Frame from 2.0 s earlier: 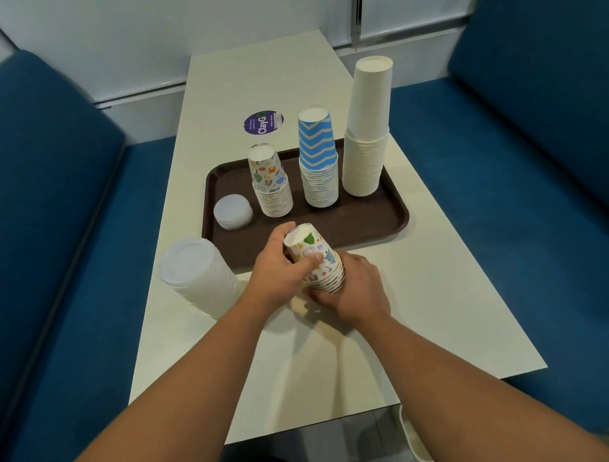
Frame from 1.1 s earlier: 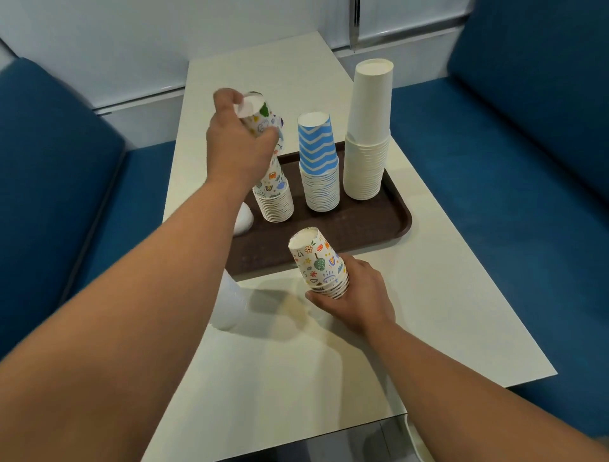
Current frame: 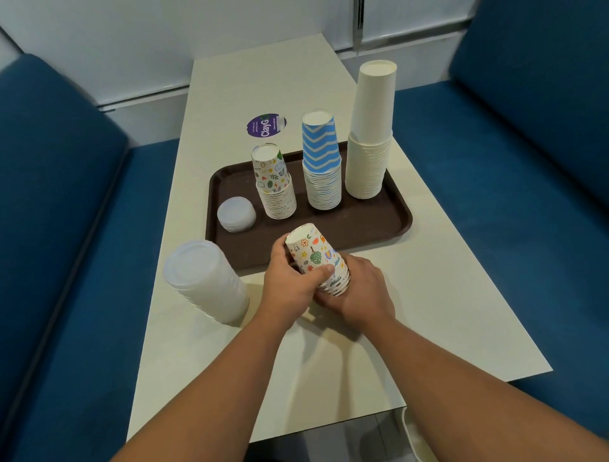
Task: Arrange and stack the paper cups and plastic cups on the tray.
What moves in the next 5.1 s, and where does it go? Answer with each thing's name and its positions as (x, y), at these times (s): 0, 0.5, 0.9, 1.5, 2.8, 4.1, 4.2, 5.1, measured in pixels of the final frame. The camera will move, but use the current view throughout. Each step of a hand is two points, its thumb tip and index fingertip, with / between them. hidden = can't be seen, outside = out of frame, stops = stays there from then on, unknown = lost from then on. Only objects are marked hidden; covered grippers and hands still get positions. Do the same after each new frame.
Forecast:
stack of colorful patterned paper cups: (325, 271) (322, 264) (322, 264) (323, 265) (328, 268) (323, 266) (323, 267) (290, 213)
colorful patterned paper cup: (312, 251) (251, 120) (274, 163) (269, 164) hidden hidden hidden hidden
colorful patterned paper cup: hidden (319, 259) (319, 259) (317, 258) (269, 161) hidden hidden hidden
colorful patterned paper cup: hidden hidden hidden hidden hidden (257, 110) (265, 134) (264, 158)
left hand: (333, 271)/(298, 237) (277, 144)/(218, 92) (283, 180)/(265, 150) (331, 262)/(293, 232) (317, 226)/(275, 208) (271, 133)/(242, 91) (277, 151)/(254, 115) (289, 203)/(274, 190)
right hand: (310, 290)/(330, 265) (306, 289)/(330, 265) (307, 287)/(330, 265) (308, 290)/(328, 266) (308, 290)/(330, 272) (314, 285)/(331, 266) (315, 285)/(330, 266) (303, 303)/(330, 258)

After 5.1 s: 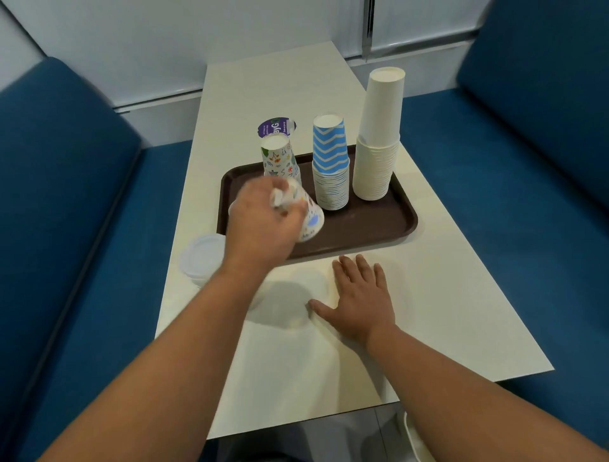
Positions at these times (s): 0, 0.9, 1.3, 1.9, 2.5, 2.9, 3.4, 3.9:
stack of colorful patterned paper cups: (301, 210) (282, 158) (278, 155) stops
tall stack of translucent plastic lids: (205, 262) (205, 262) (205, 262) (269, 270) (279, 251) (284, 250) (288, 255) (284, 257)
translucent plastic lid: hidden hidden hidden hidden (282, 241) (284, 242) (274, 221) (239, 197)
left hand: (301, 199)/(286, 187) (289, 143)/(276, 132) (242, 218)/(226, 187) (293, 277)/(292, 232) (289, 272)/(302, 211) (288, 273)/(301, 208) (290, 254)/(289, 190) (248, 212)/(237, 192)
right hand: (311, 298)/(336, 256) (308, 300)/(327, 257) (308, 301)/(326, 263) (255, 317)/(280, 260) (277, 296)/(296, 254) (276, 299)/(294, 254) (273, 299)/(294, 256) (278, 304)/(298, 263)

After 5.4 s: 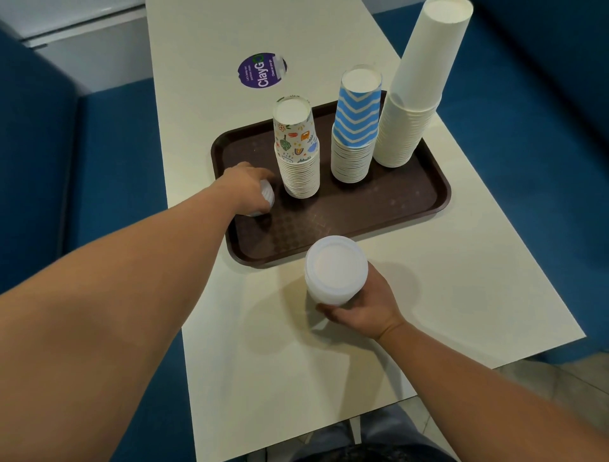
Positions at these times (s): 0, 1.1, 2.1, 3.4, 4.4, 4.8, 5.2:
translucent plastic lid: (263, 193) (250, 196) (250, 196) hidden hidden hidden hidden
translucent plastic lid: hidden (347, 273) (343, 268) (256, 189) (262, 191) (256, 188) (251, 193)
left hand: (274, 210)/(275, 176) (354, 299)/(360, 212) (351, 294)/(345, 213) (267, 215)/(262, 165) (273, 204)/(259, 174) (280, 200)/(247, 169) (353, 285)/(339, 231)

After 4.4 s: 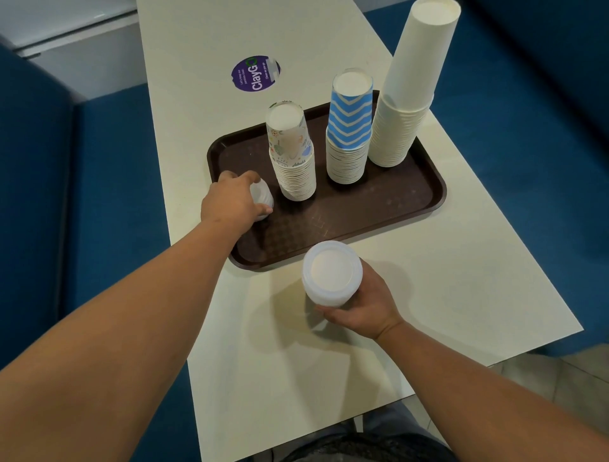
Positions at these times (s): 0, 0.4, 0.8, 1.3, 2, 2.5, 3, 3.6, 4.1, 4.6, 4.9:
translucent plastic lid: (259, 195) (252, 192) (247, 200) (247, 200) hidden hidden hidden hidden hidden hidden hidden
translucent plastic lid: hidden hidden (331, 267) (340, 275) (249, 192) (250, 190) (246, 194) hidden hidden hidden hidden
translucent plastic lid: hidden hidden hidden hidden hidden hidden (338, 279) (258, 197) (246, 187) (248, 190) (246, 193)
left hand: (270, 208)/(256, 178) (276, 203)/(243, 174) (350, 288)/(334, 234) (347, 297)/(347, 227) (263, 202)/(244, 178) (260, 207)/(245, 181) (348, 312)/(345, 244) (278, 215)/(254, 175) (260, 198)/(241, 174) (276, 213)/(254, 182) (349, 315)/(345, 248)

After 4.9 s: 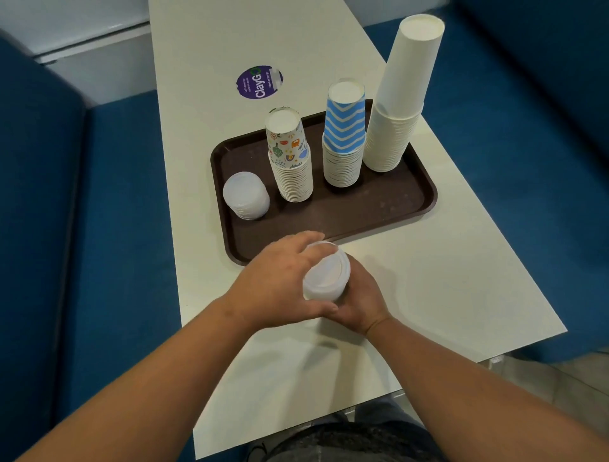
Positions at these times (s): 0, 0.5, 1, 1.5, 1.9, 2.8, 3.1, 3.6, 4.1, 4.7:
translucent plastic lid: (324, 268) (303, 233) (242, 184) (245, 187) (242, 188) hidden hidden hidden hidden hidden
translucent plastic lid: hidden hidden hidden hidden (324, 272) (242, 179) (246, 187) (244, 192) (244, 192) hidden
translucent plastic lid: hidden hidden hidden hidden hidden hidden hidden (325, 281) (319, 264) (238, 181)
left hand: (338, 308)/(336, 245) (319, 263)/(306, 213) (258, 195)/(239, 174) (265, 212)/(244, 183) (337, 296)/(335, 241) (258, 187)/(238, 164) (261, 196)/(245, 178) (342, 306)/(338, 250) (339, 282)/(325, 231) (255, 189)/(239, 165)
right hand: (304, 298)/(315, 253) (307, 301)/(318, 251) (308, 299)/(323, 247) (306, 299)/(323, 246) (307, 296)/(316, 256) (307, 299)/(323, 246) (306, 298)/(322, 245) (309, 301)/(315, 260) (309, 305)/(321, 258) (306, 312)/(322, 256)

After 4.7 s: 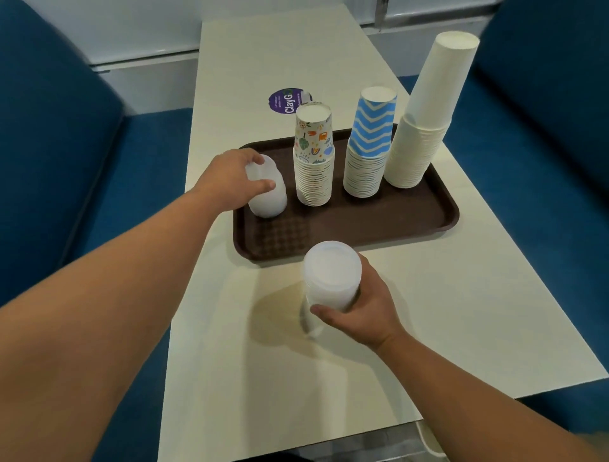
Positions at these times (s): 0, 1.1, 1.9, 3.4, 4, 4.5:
translucent plastic lid: (259, 171) (265, 183) hidden hidden hidden hidden
translucent plastic lid: hidden (338, 274) (261, 171) (265, 184) hidden hidden
translucent plastic lid: hidden hidden hidden (336, 257) (263, 173) (261, 173)
left hand: (275, 179)/(262, 156) (345, 292)/(349, 235) (275, 177)/(262, 163) (344, 283)/(340, 228) (279, 180)/(263, 164) (273, 183)/(259, 165)

